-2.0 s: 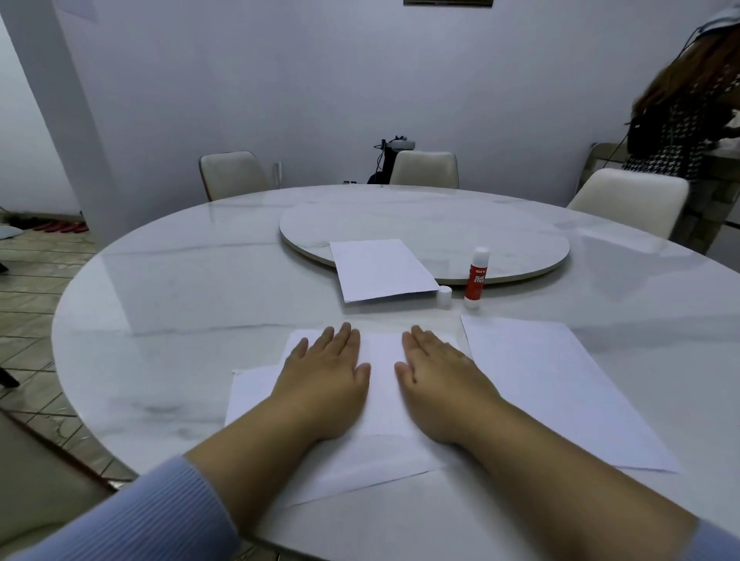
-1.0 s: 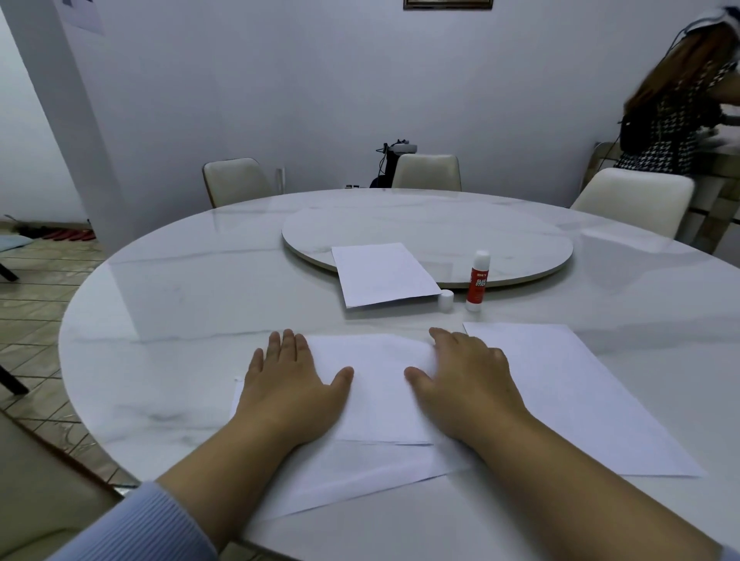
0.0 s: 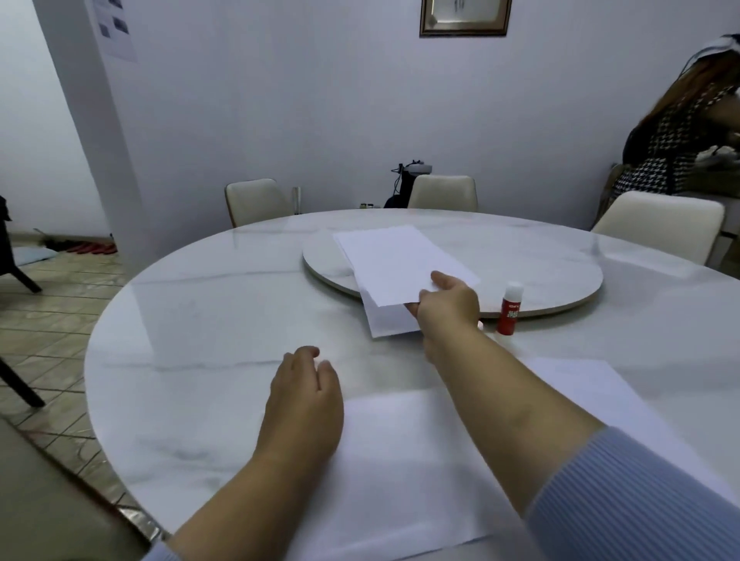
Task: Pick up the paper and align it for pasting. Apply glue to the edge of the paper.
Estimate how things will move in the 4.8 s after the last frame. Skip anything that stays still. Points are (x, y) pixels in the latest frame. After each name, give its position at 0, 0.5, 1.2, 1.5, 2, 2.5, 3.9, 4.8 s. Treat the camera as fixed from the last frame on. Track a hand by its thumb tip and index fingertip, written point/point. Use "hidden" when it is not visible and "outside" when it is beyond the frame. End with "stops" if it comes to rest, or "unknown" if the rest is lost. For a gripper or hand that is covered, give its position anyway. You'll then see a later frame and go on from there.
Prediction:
white paper sheet: (400, 261) (411, 296) stops
white paper sheet: (387, 474) (387, 474) (400, 485) (391, 485) (359, 422) (358, 425) (412, 480) (409, 480)
red and white glue stick: (509, 312) (509, 312) (509, 312) (518, 294) (485, 355) (461, 355) (487, 345) (527, 467)
left hand: (315, 354)/(315, 339) (316, 358)/(317, 343) (422, 432)/(425, 382) (429, 456)/(428, 382) (436, 419)/(417, 366) (430, 414)/(417, 364) (443, 442)/(427, 376) (442, 432)/(411, 369)
right hand: (426, 302)/(429, 274) (418, 323)/(418, 316) (495, 308)/(531, 317) (506, 294)/(518, 299) (463, 349)/(474, 337) (451, 355)/(454, 347) (482, 338)/(476, 331) (507, 449)/(498, 460)

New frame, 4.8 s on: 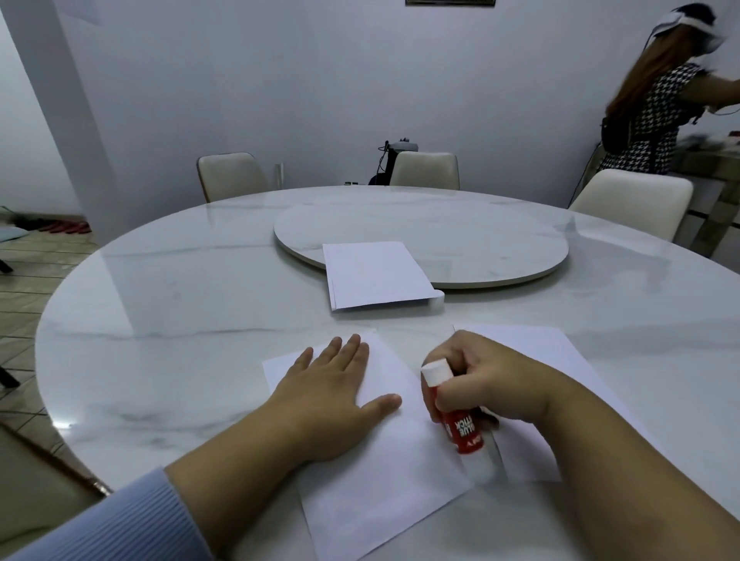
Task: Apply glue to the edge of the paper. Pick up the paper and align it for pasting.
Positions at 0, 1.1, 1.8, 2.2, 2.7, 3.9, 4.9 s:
white paper sheet: (364, 440) (320, 410) (361, 400) (377, 425) (372, 429) (354, 402) (408, 459)
white paper sheet: (561, 376) (561, 376) (561, 376) (561, 376) (561, 376) (561, 376) (457, 345)
red and white glue stick: (456, 416) (423, 344) (451, 307) (415, 322) (458, 413) (459, 283) (459, 283)
left hand: (393, 393)/(370, 336) (395, 399)/(387, 344) (388, 390)/(365, 335) (395, 384)/(380, 332) (394, 385)/(376, 332) (408, 400)/(370, 345) (456, 370)/(334, 266)
right hand: (443, 403)/(438, 414) (423, 346)/(413, 343) (449, 299)/(447, 301) (406, 324)/(403, 317) (452, 408)/(444, 413) (484, 310)/(501, 273) (496, 299)/(486, 280)

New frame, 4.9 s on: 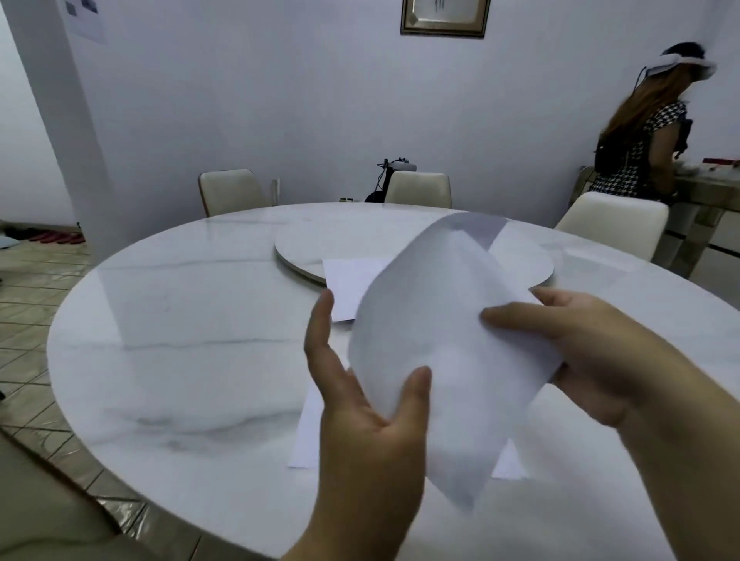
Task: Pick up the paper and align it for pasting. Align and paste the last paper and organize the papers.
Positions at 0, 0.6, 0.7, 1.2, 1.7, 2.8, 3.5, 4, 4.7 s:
white paper sheet: (451, 353) (406, 381) (403, 389) (401, 407) (403, 412) (393, 427) (404, 426) (398, 426) (398, 426)
left hand: (449, 376)/(347, 285) (333, 371)/(338, 373) (330, 378)/(334, 381) (323, 406)/(333, 393) (321, 413)/(332, 394) (380, 387)/(367, 344) (363, 391)/(341, 348) (331, 302)/(306, 307) (308, 314)/(312, 306)
right hand: (484, 314)/(475, 298) (477, 425)/(468, 397) (473, 433)/(466, 406) (470, 449)/(465, 422) (476, 470)/(477, 443) (404, 391)/(413, 351) (453, 397)/(462, 359) (452, 388)/(464, 355) (441, 342)/(429, 353)

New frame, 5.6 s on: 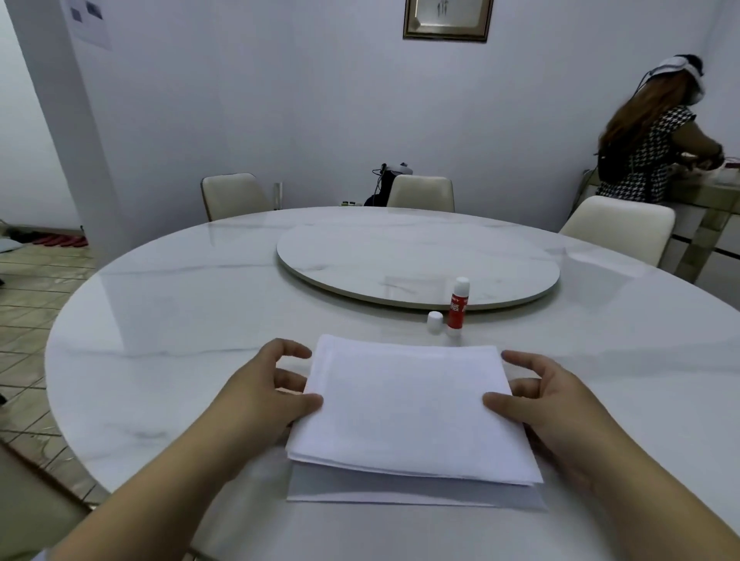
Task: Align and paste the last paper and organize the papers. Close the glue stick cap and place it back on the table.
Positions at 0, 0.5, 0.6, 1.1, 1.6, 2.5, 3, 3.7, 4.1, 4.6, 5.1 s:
white paper sheet: (410, 411) (407, 429) (407, 429) (407, 437) stops
red and white glue stick: (458, 308) (458, 308) (458, 308) (458, 308) (457, 308) (388, 311) (392, 317) (388, 317) (385, 320) (375, 320) (375, 329)
left hand: (322, 395)/(318, 358) (313, 420)/(322, 412) (316, 420)/(323, 410) (332, 395)/(331, 398) (382, 305)/(385, 305) (389, 296)/(398, 302) (390, 304)/(397, 306) (388, 305)/(396, 306) (387, 307)/(394, 309) (374, 297)/(377, 306) (378, 310)/(397, 315)
right hand: (484, 400)/(494, 355) (473, 411)/(477, 407) (475, 414)/(479, 412) (475, 366)/(485, 349) (455, 302)/(458, 307) (404, 326)/(395, 336) (395, 351)/(410, 340) (397, 343)/(397, 329) (402, 340)/(408, 323) (439, 312)/(437, 290) (437, 318)/(432, 306)

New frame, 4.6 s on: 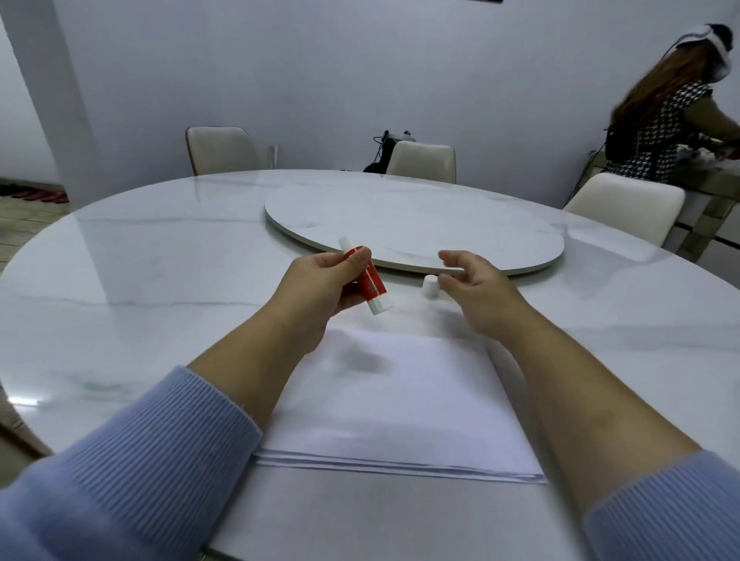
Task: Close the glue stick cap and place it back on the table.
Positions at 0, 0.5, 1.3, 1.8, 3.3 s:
red and white glue stick: (365, 276) (365, 286) (407, 300) (404, 297) (386, 290)
small white glue cap: (430, 286) (436, 282) (413, 254) (409, 254) (396, 247)
left hand: (366, 249)/(369, 259) (369, 264)/(391, 271) (408, 288)/(429, 286) (402, 284)/(425, 283) (386, 266)/(413, 273)
right hand: (437, 273)/(436, 250) (434, 281)/(429, 268) (421, 245)/(417, 231) (418, 242)/(410, 225) (398, 228)/(414, 251)

